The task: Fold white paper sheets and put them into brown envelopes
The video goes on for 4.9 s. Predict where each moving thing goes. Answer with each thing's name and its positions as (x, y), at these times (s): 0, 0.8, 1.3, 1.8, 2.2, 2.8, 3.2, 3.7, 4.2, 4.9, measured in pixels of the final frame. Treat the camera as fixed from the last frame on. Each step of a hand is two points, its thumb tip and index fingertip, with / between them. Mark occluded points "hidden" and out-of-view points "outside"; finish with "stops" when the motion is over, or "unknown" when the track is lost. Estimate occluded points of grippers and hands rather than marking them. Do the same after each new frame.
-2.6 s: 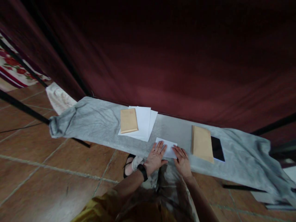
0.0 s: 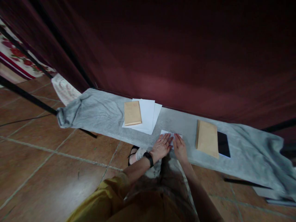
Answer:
left hand: (171, 147)/(172, 139) (171, 149)/(171, 139) (171, 148)/(171, 139) (172, 149)/(172, 139) (170, 144)/(168, 133) (171, 143)/(169, 134) (169, 143)/(166, 132) (167, 142)/(165, 133) (136, 126)/(138, 123) (132, 132)/(133, 133)
right hand: (175, 142)/(174, 135) (176, 148)/(179, 139) (176, 147)/(180, 139) (175, 147)/(180, 138) (175, 147)/(180, 138) (175, 146)/(180, 138) (176, 145)/(180, 137) (172, 143)/(174, 135) stops

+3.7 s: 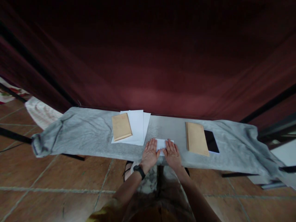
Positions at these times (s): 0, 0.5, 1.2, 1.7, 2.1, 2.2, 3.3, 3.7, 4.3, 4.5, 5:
brown envelope: (122, 126) (121, 126) (120, 130) (142, 148) (147, 168) (151, 171) (150, 174) (154, 175) (152, 173) (145, 166) (139, 165)
left hand: (160, 150)/(157, 141) (126, 139)/(128, 136) (122, 147)/(124, 147) (154, 172)/(153, 156) (150, 181)/(156, 155) (153, 190)/(158, 158) (159, 191)/(164, 169) (155, 192)/(160, 168) (154, 183)/(159, 165) (149, 177)/(145, 158) (143, 172)/(138, 157)
right hand: (165, 150)/(166, 142) (165, 152)/(169, 143) (165, 151)/(167, 142) (153, 161)/(149, 157) (164, 178)/(158, 172) (167, 180)/(161, 173) (169, 175)/(166, 172) (171, 171)/(166, 172) (173, 172)/(172, 171) (177, 153)/(176, 151) (169, 150)/(172, 148)

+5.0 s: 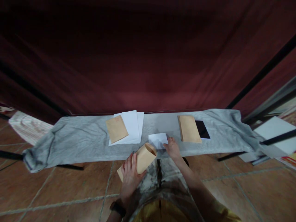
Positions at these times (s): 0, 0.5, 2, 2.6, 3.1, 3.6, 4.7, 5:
folded white paper: (158, 141) (160, 145) (164, 153) (162, 153) (164, 151) hidden hidden hidden
brown envelope: (138, 162) (137, 163) (139, 165) (146, 163) (148, 161) (164, 132) (155, 133) (155, 132)
left hand: (143, 167)/(135, 154) (143, 168)/(135, 154) (147, 171)/(143, 151) (155, 171)/(152, 150) (157, 169)/(155, 148) (154, 152)/(151, 147) (151, 148)/(152, 143) (160, 142)/(159, 135)
right hand: (164, 143)/(167, 141) (169, 146)/(169, 147) (171, 153)/(171, 155) (161, 159)/(159, 161) (163, 157)/(163, 156) (172, 147)/(171, 145) (166, 147)/(161, 144) (165, 147)/(161, 144)

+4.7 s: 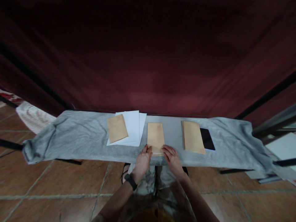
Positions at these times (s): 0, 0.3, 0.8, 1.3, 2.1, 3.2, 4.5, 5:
left hand: (150, 154)/(152, 148) (160, 149)/(160, 140) (162, 136)/(161, 129) (158, 154)/(161, 147) (151, 153)/(155, 150) (149, 152)/(147, 144) (161, 151)/(162, 145) (168, 135)/(168, 128)
right hand: (165, 155)/(161, 150) (165, 155)/(161, 150) (165, 155)/(160, 150) (165, 155)/(161, 150) (157, 162)/(155, 153) (161, 159)/(160, 151) stops

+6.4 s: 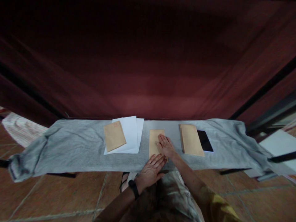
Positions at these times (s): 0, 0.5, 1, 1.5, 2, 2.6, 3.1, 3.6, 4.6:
left hand: (165, 175)/(168, 162) (164, 176)/(168, 163) (162, 179)/(166, 165) (154, 178)/(156, 164) (164, 173)/(163, 162) (167, 143)/(166, 136) (165, 149)/(166, 142) (160, 162)/(162, 156) unknown
right hand: (159, 144)/(158, 137) (160, 142)/(160, 135) (165, 166)/(163, 156) (169, 173)/(165, 162) (168, 173)/(165, 163) (173, 173)/(165, 161) (173, 172)/(164, 161) (170, 169)/(167, 157) (159, 172)/(157, 160)

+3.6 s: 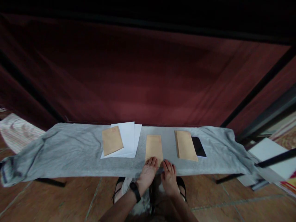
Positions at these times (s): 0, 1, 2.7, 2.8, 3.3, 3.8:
brown envelope: (154, 150) (156, 151) (189, 143) (189, 145) (188, 147) (188, 147)
right hand: (166, 174)/(163, 162) (155, 176)/(153, 164) (191, 154)/(188, 156) (189, 155)/(187, 157) (185, 162)/(181, 163) (178, 164)/(177, 165)

